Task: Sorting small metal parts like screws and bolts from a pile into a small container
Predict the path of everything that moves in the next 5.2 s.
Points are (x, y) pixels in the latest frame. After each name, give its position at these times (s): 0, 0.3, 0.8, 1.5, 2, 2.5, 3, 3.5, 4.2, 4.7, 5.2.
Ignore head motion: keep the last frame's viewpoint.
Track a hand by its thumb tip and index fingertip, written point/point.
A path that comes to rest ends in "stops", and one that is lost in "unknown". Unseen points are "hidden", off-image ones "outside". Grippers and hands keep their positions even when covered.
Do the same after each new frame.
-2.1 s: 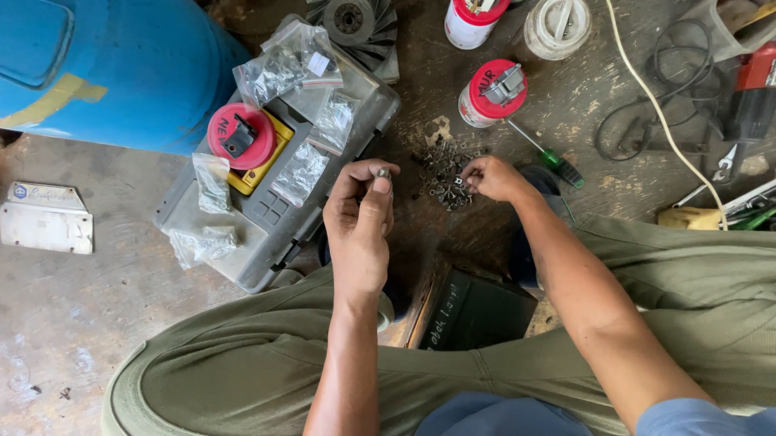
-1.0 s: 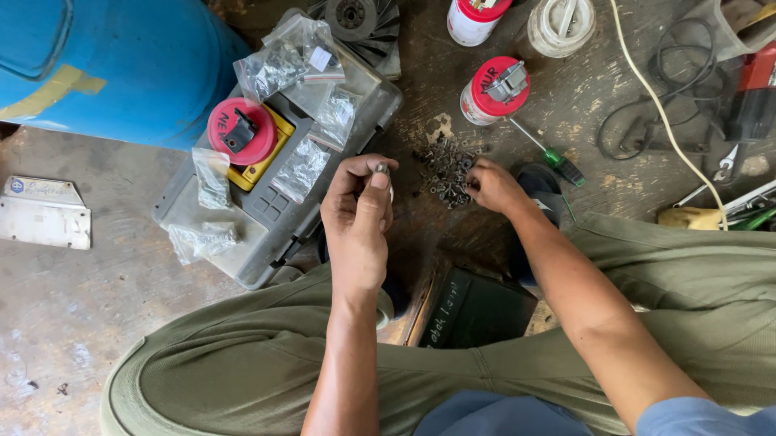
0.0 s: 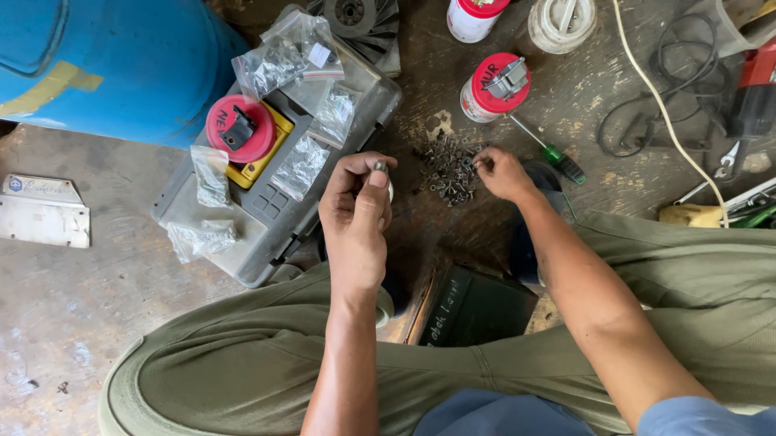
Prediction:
bolt stacked with washers: (380, 167) (379, 166) (379, 166) (415, 184) (413, 183) (413, 189) (419, 189) (411, 181) (387, 163) stops
left hand: (378, 176)/(392, 167) (377, 176)/(391, 167) (377, 175)/(392, 167) (412, 193)/(430, 181) (399, 189)/(426, 190) (401, 189)/(427, 196) (410, 195)/(429, 203) (402, 187)/(419, 180) (374, 170)/(399, 163) stops
right hand: (479, 167)/(476, 163) (480, 183)/(474, 179) (475, 193)/(476, 188) (429, 131)/(435, 111) (420, 170)/(414, 169) (419, 181)/(414, 184) (431, 194)/(423, 184) (425, 196)/(428, 177) (452, 152)/(449, 147) (451, 171)/(457, 164) (451, 169)/(459, 166)

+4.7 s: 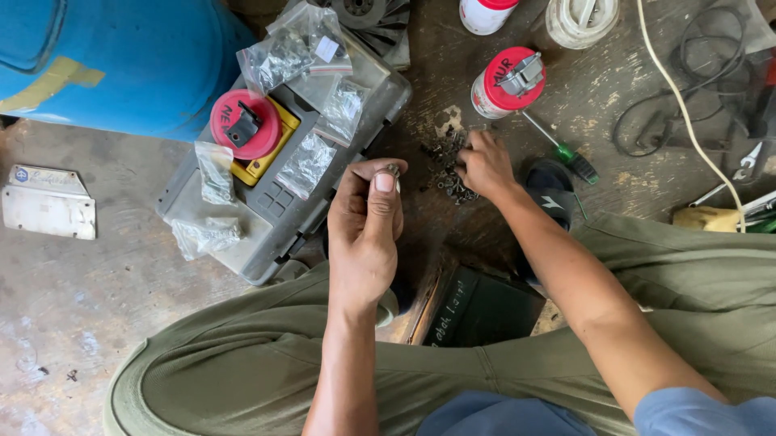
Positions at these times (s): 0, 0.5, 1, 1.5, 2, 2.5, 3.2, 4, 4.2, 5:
bolt stacked with washers: (393, 171) (395, 172) (399, 172) (423, 178) (423, 183) (423, 188) (390, 191) (394, 199) (418, 202) (429, 213)
small silver hex nut: hidden hidden hidden hidden hidden hidden hidden (425, 187) (426, 198) (434, 210)
left hand: (383, 179)/(405, 172) (384, 179)/(406, 172) (387, 179)/(410, 173) (418, 188)/(427, 184) (415, 193)/(426, 190) (412, 195)/(424, 184) (361, 182)/(386, 167) (376, 193)/(401, 183) (403, 203)/(419, 195) (417, 209)/(425, 203)
right hand: (459, 169)/(465, 163) (459, 167)/(468, 164) (461, 169)/(466, 162) (440, 184)/(432, 164) (436, 200)/(429, 179) (433, 215)/(417, 185) (435, 236)/(422, 215) (438, 208)/(445, 190) (438, 215)/(428, 195) (449, 208)/(434, 204)

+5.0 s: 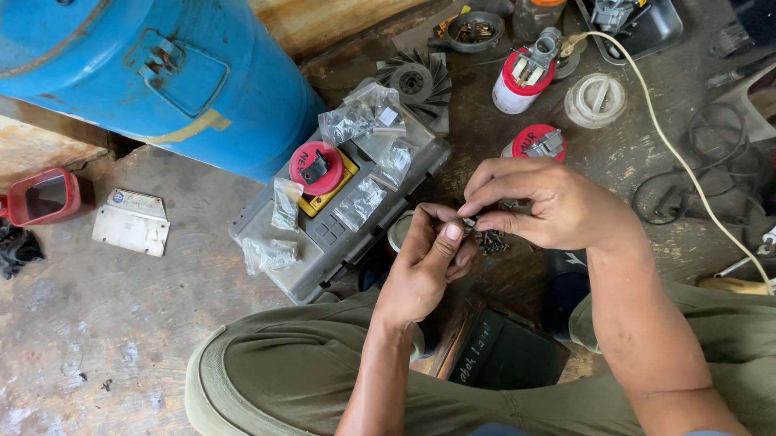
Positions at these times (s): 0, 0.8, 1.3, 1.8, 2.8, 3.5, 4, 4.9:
bolt stacked with washers: (464, 226) (454, 229) (450, 223) (449, 202) (459, 213) (454, 204) (471, 177) (464, 184)
short silver bolt: hidden hidden hidden hidden hidden hidden (427, 227) (409, 225)
left hand: (454, 225)/(461, 222) (438, 219)/(440, 226) (427, 212)/(445, 219) (447, 216)/(449, 216) (453, 224)/(453, 228) (456, 223)/(443, 209) (353, 201)/(443, 182) (414, 243)/(409, 197)
right hand: (481, 222)/(470, 217) (466, 215)/(463, 221) (460, 203)/(459, 217) (467, 180)/(453, 188) (470, 183)/(469, 213) (460, 176)/(487, 218) (485, 144)/(492, 194) (478, 196)/(474, 175)

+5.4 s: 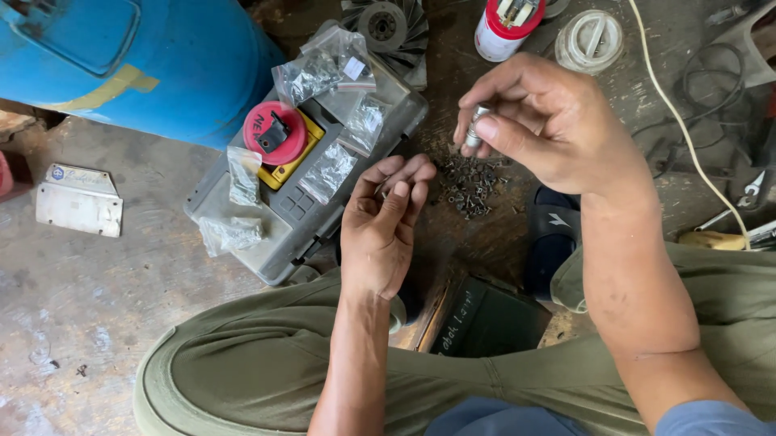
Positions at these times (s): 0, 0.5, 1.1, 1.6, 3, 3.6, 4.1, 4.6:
bolt stacked with washers: (478, 126) (405, 146) hidden hidden (277, 184) hidden hidden hidden
clear plastic bag of nuts and bolts: (232, 234) (232, 234) (247, 225) (239, 222) (272, 211) (262, 212) (267, 203) (272, 192)
left hand: (400, 188)/(396, 163) (247, 212)/(247, 177) (222, 234)/(219, 243) (215, 219)/(215, 215) (291, 221)/(262, 194) (292, 219)/(268, 196) (258, 206)/(245, 188) (284, 211)/(297, 187)
right hand: (481, 130)/(473, 105) (411, 143)/(388, 134) (267, 167)/(246, 173) (241, 181)/(206, 191) (281, 198)/(259, 178) (274, 211)/(257, 210) (300, 201)/(277, 192) (313, 214)/(307, 218)

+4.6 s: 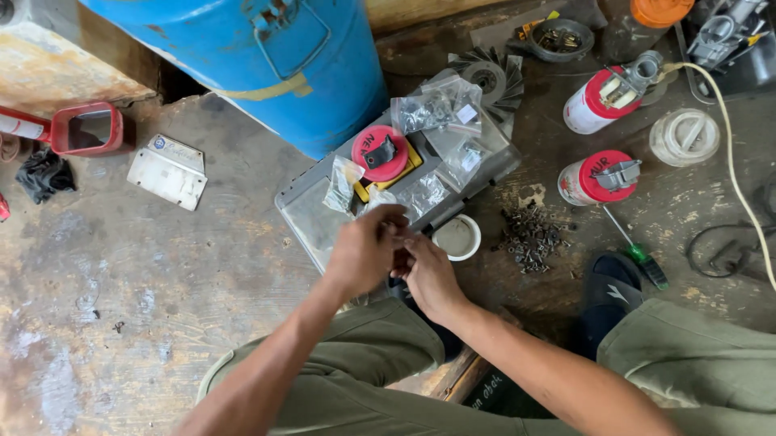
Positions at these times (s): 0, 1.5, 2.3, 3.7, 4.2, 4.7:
clear plastic bag of nuts and bolts: (380, 200) (380, 200) (380, 200) (380, 200) (372, 218) (383, 208)
short silver bolt: hidden hidden (510, 206) (403, 152) hidden hidden
left hand: (390, 231)/(405, 213) (523, 214)/(520, 193) (516, 214)/(520, 200) (397, 154)/(402, 143) (344, 168)/(351, 158) (341, 183)/(342, 190)
right hand: (406, 240)/(399, 242) (511, 220)/(494, 199) (569, 220)/(552, 223) (506, 206)/(495, 202) (385, 220)/(383, 204) (398, 207)/(400, 203)

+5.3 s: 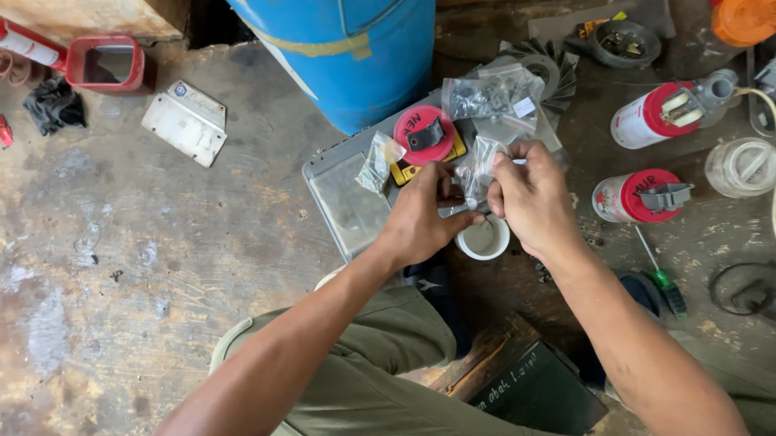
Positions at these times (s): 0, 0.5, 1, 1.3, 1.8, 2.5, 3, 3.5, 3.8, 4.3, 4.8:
clear plastic bag of nuts and bolts: (480, 173) (518, 174) (546, 199) (552, 208) (551, 212) (547, 210) (490, 177) (388, 216) (404, 217) stops
short silver bolt: hidden hidden hidden hidden hidden hidden hidden hidden hidden (489, 255) (528, 253)
left hand: (478, 220)/(441, 194) (479, 197)/(453, 196) (506, 213)/(471, 208) (517, 225)/(475, 214) (511, 225)/(477, 211) (510, 213)/(470, 214) (455, 178)/(430, 174) (369, 208)/(354, 202) (386, 202)/(367, 199) (487, 246)/(498, 235) (531, 261)/(531, 253)
right hand: (498, 157)/(498, 156) (558, 164)/(547, 176) (600, 209)/(559, 206) (586, 213)/(557, 218) (569, 220)/(554, 229) (541, 215)/(523, 209) (487, 182)/(488, 179) (406, 214)/(405, 210) (433, 207)/(434, 201) (491, 258)/(477, 259) (609, 248)/(582, 236)

